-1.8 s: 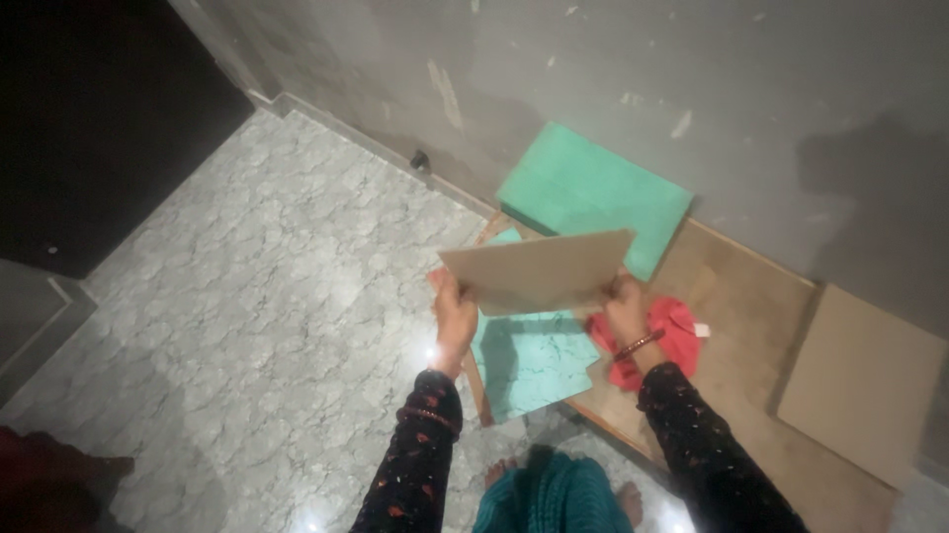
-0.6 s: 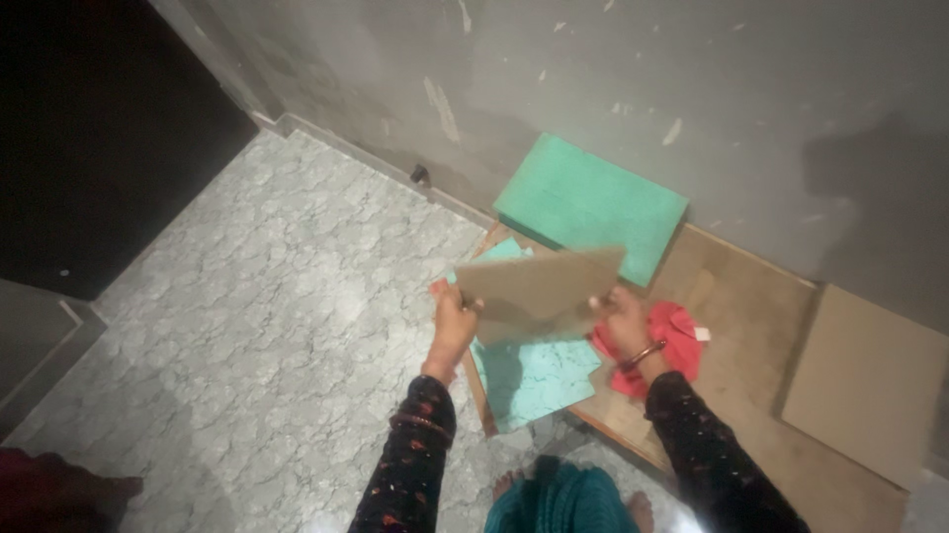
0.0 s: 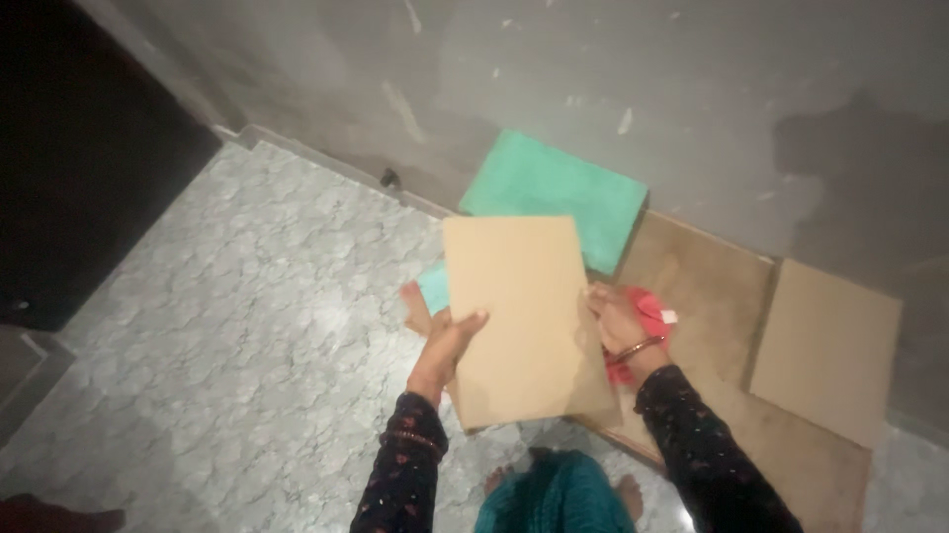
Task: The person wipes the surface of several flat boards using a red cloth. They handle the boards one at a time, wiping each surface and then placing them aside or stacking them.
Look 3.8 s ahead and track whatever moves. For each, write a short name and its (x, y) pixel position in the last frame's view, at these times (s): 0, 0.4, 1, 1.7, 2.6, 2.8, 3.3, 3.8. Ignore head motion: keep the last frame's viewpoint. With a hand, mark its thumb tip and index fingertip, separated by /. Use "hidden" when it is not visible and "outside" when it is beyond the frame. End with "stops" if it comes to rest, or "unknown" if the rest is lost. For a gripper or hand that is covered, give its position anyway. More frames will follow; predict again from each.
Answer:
tan flat board: (523, 320) (509, 335) (520, 341) (655, 341) (724, 266) (705, 219) (745, 225) (765, 209)
red cloth: (639, 329) (617, 339) (616, 320) (665, 244) (739, 199) (663, 299) (866, 255) (794, 275)
left hand: (483, 314)/(491, 305) (472, 333)/(476, 325) (487, 336)/(491, 329) (601, 321)/(607, 308) (650, 229)/(648, 251) (631, 199)/(639, 217) (651, 198)/(666, 196) (844, 221)/(733, 144)
right hand: (586, 293)/(581, 291) (601, 341)/(623, 300) (634, 320)/(648, 289) (684, 242)/(700, 196) (746, 253)/(750, 228) (673, 355)/(674, 342) (879, 228)/(868, 181) (794, 251)/(824, 220)

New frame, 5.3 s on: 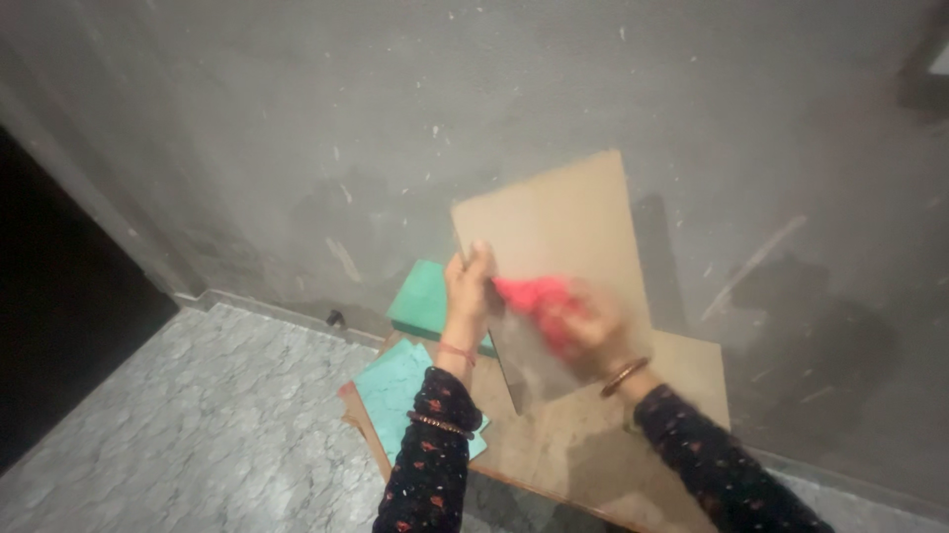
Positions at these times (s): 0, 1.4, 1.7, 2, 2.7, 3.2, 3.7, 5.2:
tan flat board: (555, 272) (518, 249) (522, 287) (542, 298) (498, 270) (495, 285) (540, 311) (681, 443)
red cloth: (543, 306) (596, 309) (637, 261) (632, 245) (608, 371) (558, 381) (504, 421) (504, 421)
left hand: (480, 249)/(489, 244) (428, 244)/(438, 242) (445, 250)/(453, 252) (471, 246)/(476, 251) (418, 240)/(422, 247) (415, 255)/(421, 253) (475, 265)/(483, 274) (631, 432)/(632, 419)
right hand: (553, 319)/(549, 307) (598, 301)/(579, 292) (635, 251)/(645, 236) (617, 228)/(628, 210) (606, 336)/(601, 333) (580, 310)/(571, 314) (619, 310)/(608, 306) (737, 477)/(731, 471)

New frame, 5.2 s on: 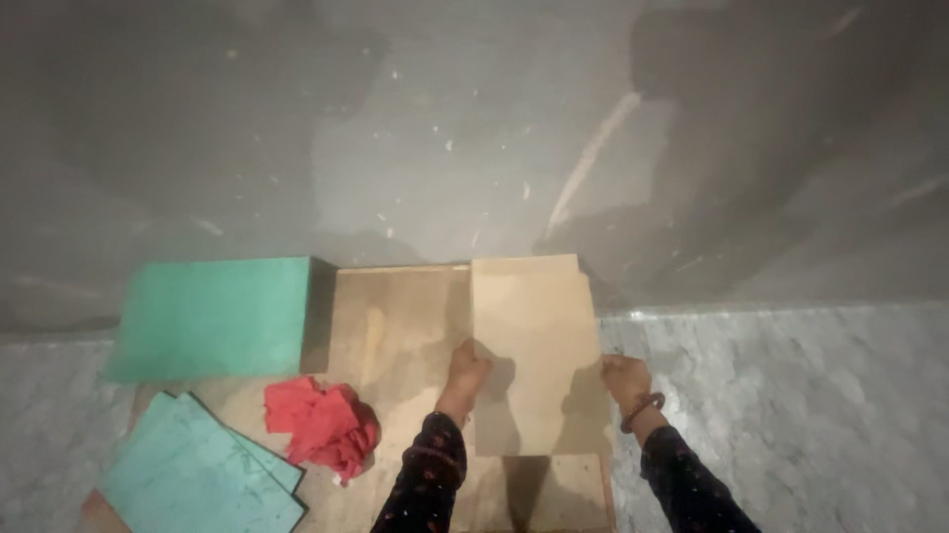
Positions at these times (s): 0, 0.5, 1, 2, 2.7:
tan flat board: (538, 363) (538, 345) (542, 344) (533, 348) (533, 348)
left hand: (485, 363)/(487, 343) (496, 352)/(481, 331) (503, 358)/(483, 334) (497, 394)/(484, 364) (286, 474)/(264, 451)
right hand: (606, 366)/(602, 359) (606, 357)/(598, 348) (600, 356)/(602, 342) (536, 408)/(537, 351) (330, 465)/(316, 426)

